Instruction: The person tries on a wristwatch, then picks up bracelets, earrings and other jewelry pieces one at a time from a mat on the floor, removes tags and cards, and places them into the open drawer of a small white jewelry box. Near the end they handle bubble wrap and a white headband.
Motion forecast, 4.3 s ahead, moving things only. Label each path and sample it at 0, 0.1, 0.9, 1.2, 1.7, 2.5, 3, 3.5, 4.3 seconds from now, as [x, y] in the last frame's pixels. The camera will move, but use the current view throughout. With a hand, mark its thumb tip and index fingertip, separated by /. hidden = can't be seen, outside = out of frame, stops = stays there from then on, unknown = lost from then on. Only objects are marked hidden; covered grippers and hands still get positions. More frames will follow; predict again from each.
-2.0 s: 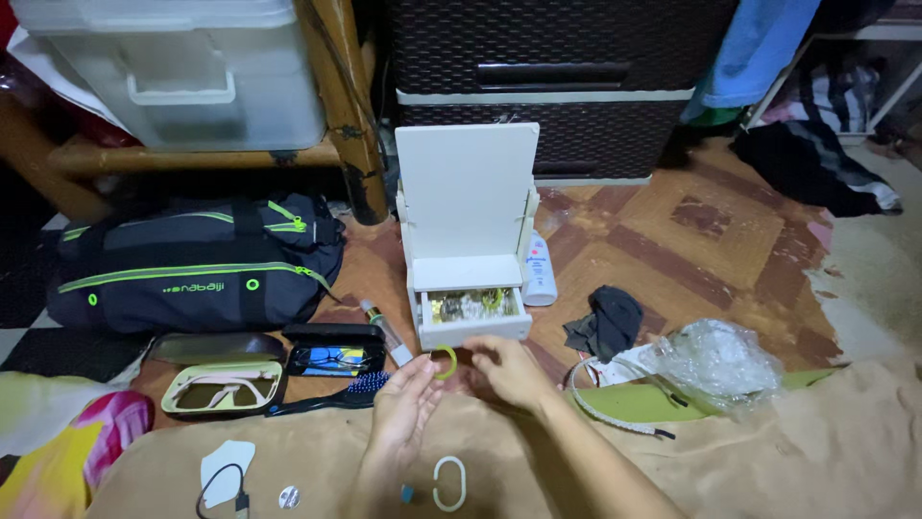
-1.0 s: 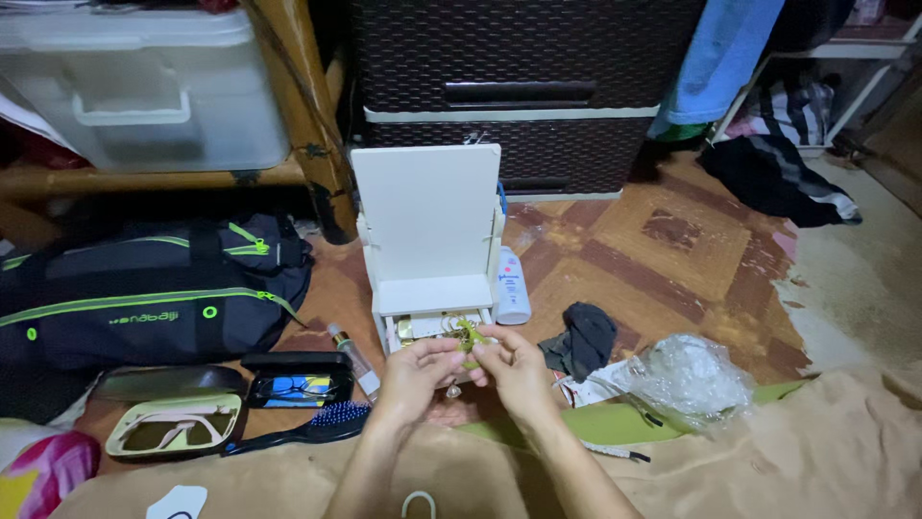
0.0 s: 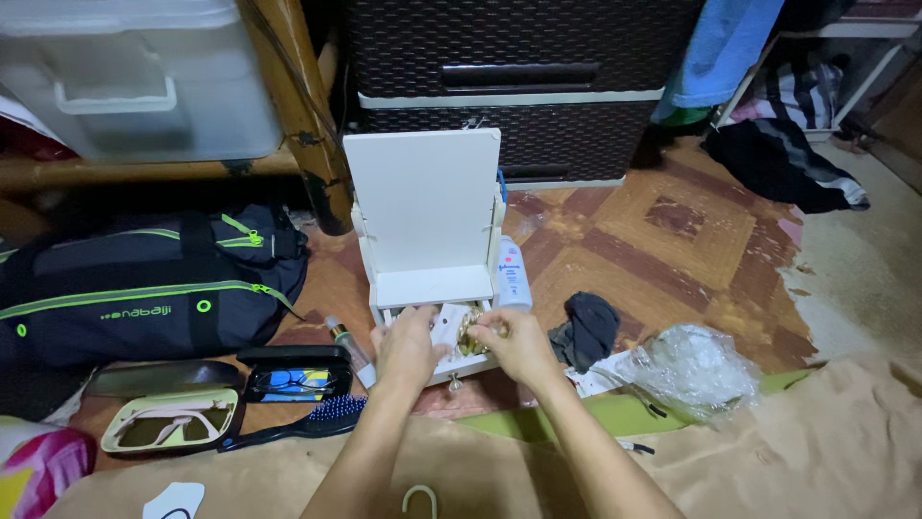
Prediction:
green hoop earring: hidden hidden [481, 356] [472, 344] [447, 339] [462, 382] [467, 378] [456, 385] [455, 388]
white card with earrings: [451, 326] [452, 329] [438, 363] [429, 360] [423, 353] [418, 352] [417, 366] [428, 375] [434, 385]
left hand: [450, 350]/[437, 313] [448, 341]/[437, 324] [420, 380]/[449, 359] [430, 374]/[435, 352] [436, 347]/[438, 347] [420, 345]/[426, 350] [424, 352]/[411, 364] [437, 360]/[423, 371] [439, 366]/[429, 380]
right hand: [470, 327]/[480, 330] [471, 326]/[484, 332] [479, 323]/[462, 320] [485, 335]/[475, 326] [464, 363]/[452, 346] [480, 388]/[480, 382] [480, 386]/[471, 382] [472, 388]/[466, 389] [466, 393]/[460, 390]

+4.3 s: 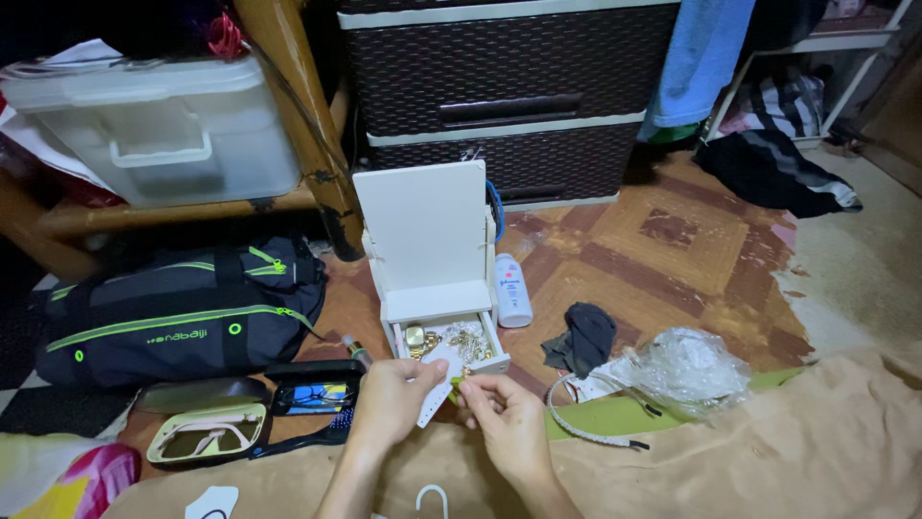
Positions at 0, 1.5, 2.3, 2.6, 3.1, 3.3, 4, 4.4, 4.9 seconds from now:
green hoop earring: [457, 385] [517, 360] [494, 358] [487, 364] [471, 367] [466, 368] [461, 371] stops
white card with earrings: [438, 383] [484, 407] [459, 352] [462, 351] [450, 357] [446, 358] [451, 372] [455, 393] [453, 393]
left hand: [441, 365]/[433, 379] [460, 446]/[468, 424] [409, 367]/[415, 362] [424, 373]/[431, 359] [429, 380]/[433, 366] [429, 381]/[433, 368] [435, 387]/[425, 330] [443, 405]/[438, 330] [447, 394]/[430, 326]
right hand: [467, 389]/[462, 387] [509, 400]/[510, 382] [502, 370]/[501, 354] [494, 373]/[494, 357] [482, 379]/[479, 360] [478, 380]/[473, 359] [475, 384]/[468, 360] [469, 387]/[462, 370] [469, 384]/[465, 368]

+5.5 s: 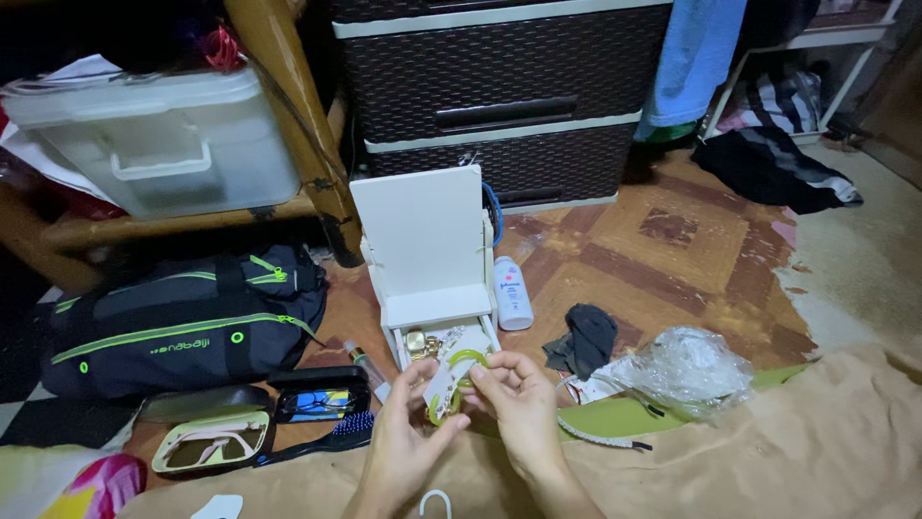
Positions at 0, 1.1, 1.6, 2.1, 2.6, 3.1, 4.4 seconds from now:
green hoop earring: [467, 365] [451, 436] [456, 363] [448, 343] [436, 337] [436, 337] hidden
white card with earrings: [452, 375] [446, 409] [446, 347] [456, 344] [442, 336] [442, 336] hidden
left hand: [466, 423]/[430, 362] [395, 386]/[413, 382] [428, 358]/[415, 350] [439, 358]/[436, 339] [418, 396]/[417, 377] [411, 374]/[410, 363] [406, 385]/[415, 355]
right hand: [480, 372]/[484, 361] [482, 402]/[474, 415] [483, 331]/[481, 337] [472, 347]/[476, 328] [494, 369]/[497, 350] [470, 363]/[478, 326] [469, 367]/[457, 357]

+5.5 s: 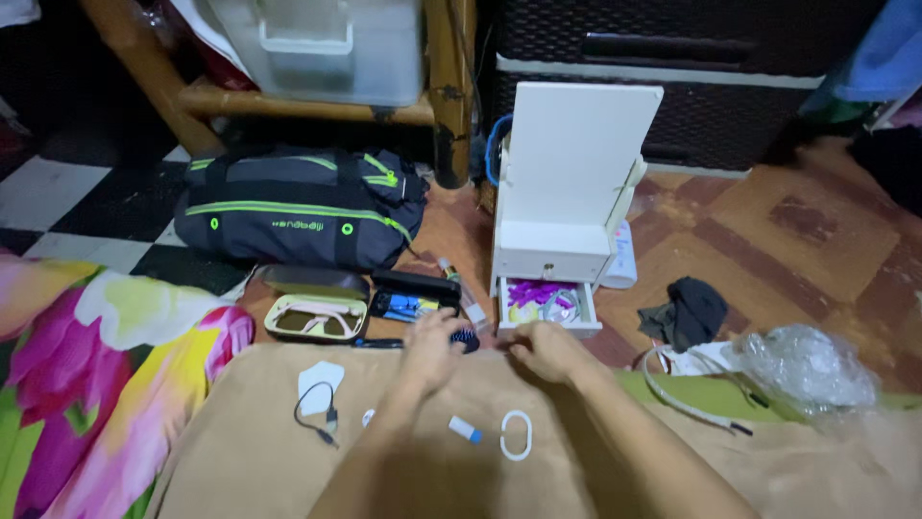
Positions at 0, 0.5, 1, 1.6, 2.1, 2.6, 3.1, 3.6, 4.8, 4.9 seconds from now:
white drawer with purple items: [547, 306] [547, 306] [547, 306] [547, 306] [547, 306] [547, 306] [547, 306] [547, 306] [546, 279] [544, 279]
small round white badge: [367, 418] [359, 423] [450, 369] hidden hidden hidden hidden hidden hidden hidden
small blue and white stick: [465, 430] [465, 430] [465, 430] [465, 430] [456, 402] [510, 348] [559, 298] hidden hidden hidden
short black USB cable: [316, 409] [316, 409] [316, 409] [314, 424] [332, 411] [365, 404] [399, 397] hidden hidden hidden
white C-shaped plastic ring: [516, 435] [516, 435] [516, 435] [516, 435] [516, 435] [516, 435] [507, 432] [552, 293] hidden hidden
left hand: [458, 351]/[464, 326] [361, 429]/[346, 407] [434, 374]/[441, 364] [320, 386]/[316, 373] [314, 385]/[307, 379] [408, 361]/[404, 352] [398, 371]/[391, 368] [492, 294]/[495, 299] [509, 290]/[486, 230] [508, 293]/[478, 222]
right hand: [518, 349]/[508, 341] [437, 431]/[451, 413] [456, 360]/[452, 357] [521, 321]/[518, 316] [461, 422]/[463, 408] [500, 349]/[497, 344] [510, 418]/[509, 411] [569, 289]/[585, 278] [572, 290]/[625, 229] [566, 293]/[621, 221]

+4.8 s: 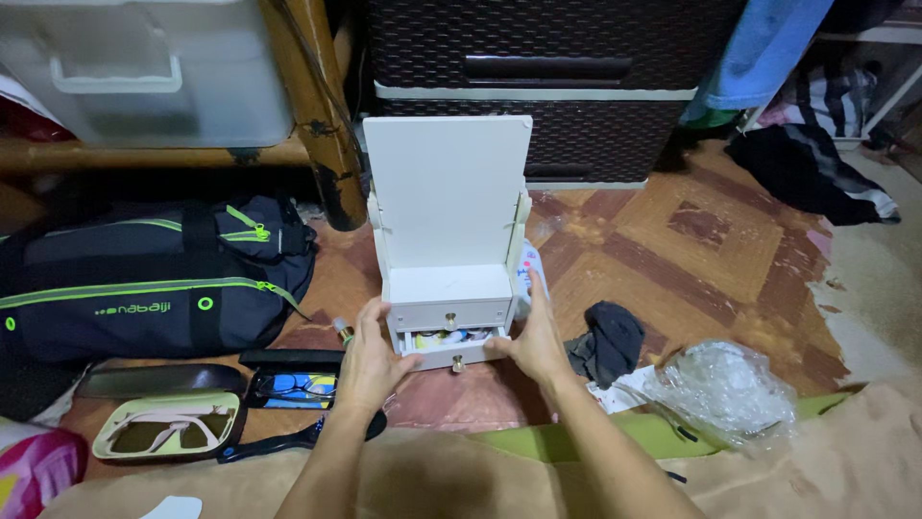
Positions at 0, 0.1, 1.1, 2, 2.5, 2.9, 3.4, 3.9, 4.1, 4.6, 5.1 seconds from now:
clear bubble wrap bundle: [722, 392] [722, 392] [728, 392] [472, 424] [429, 473] [443, 422] [465, 426] [461, 432] [459, 427] [438, 410] [441, 423]
white headband: [673, 476] [673, 476] [673, 476] [673, 476] [673, 476] [597, 395] [538, 7] outside [487, 67] [499, 129] [476, 133]
left hand: [417, 359]/[379, 295] [417, 363]/[369, 286] [426, 354]/[386, 295] [445, 406]/[447, 384] [385, 463]/[381, 450] [401, 426]/[386, 400] [458, 443]/[444, 405] [453, 464]/[430, 414] [438, 440]/[434, 403] [417, 410]/[393, 371] [422, 447]/[387, 378]
right hand: [489, 347]/[536, 271] [483, 352]/[529, 264] [647, 383]/[664, 350] [473, 450]/[495, 394] [463, 413]/[479, 394] [585, 407]/[586, 408] [590, 131]/[570, 139] [578, 87]/[554, 101] [519, 135]/[507, 164] [490, 193]/[482, 202] [479, 197]/[488, 194]

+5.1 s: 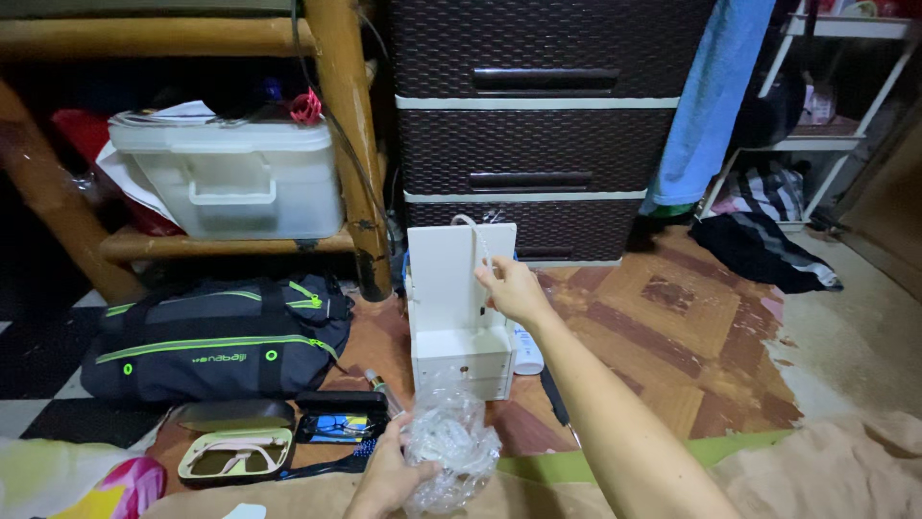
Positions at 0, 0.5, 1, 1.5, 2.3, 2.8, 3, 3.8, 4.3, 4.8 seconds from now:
clear bubble wrap bundle: [451, 450] [440, 451] [417, 459] [412, 448] [406, 465] [424, 466] [424, 463] [408, 475] [411, 476] [413, 482]
small clear round lid: hidden hidden hidden hidden hidden hidden hidden [433, 444] [483, 427] hidden
left hand: [436, 469]/[408, 414] [429, 487]/[410, 432] [366, 452]/[361, 450] [410, 484]/[375, 441] [388, 477]/[361, 452] [384, 507]/[399, 462] [411, 462]/[411, 431] [370, 518]/[365, 434] [377, 518]/[372, 432] outside/[385, 443]
right hand: [476, 272]/[483, 270] [495, 307]/[507, 325] [465, 425]/[469, 411] [453, 432]/[437, 432] [437, 499]/[427, 435] [474, 471]/[451, 452] [432, 475]/[463, 440] [460, 429]/[442, 432] [500, 396]/[484, 390] [409, 507]/[418, 484]

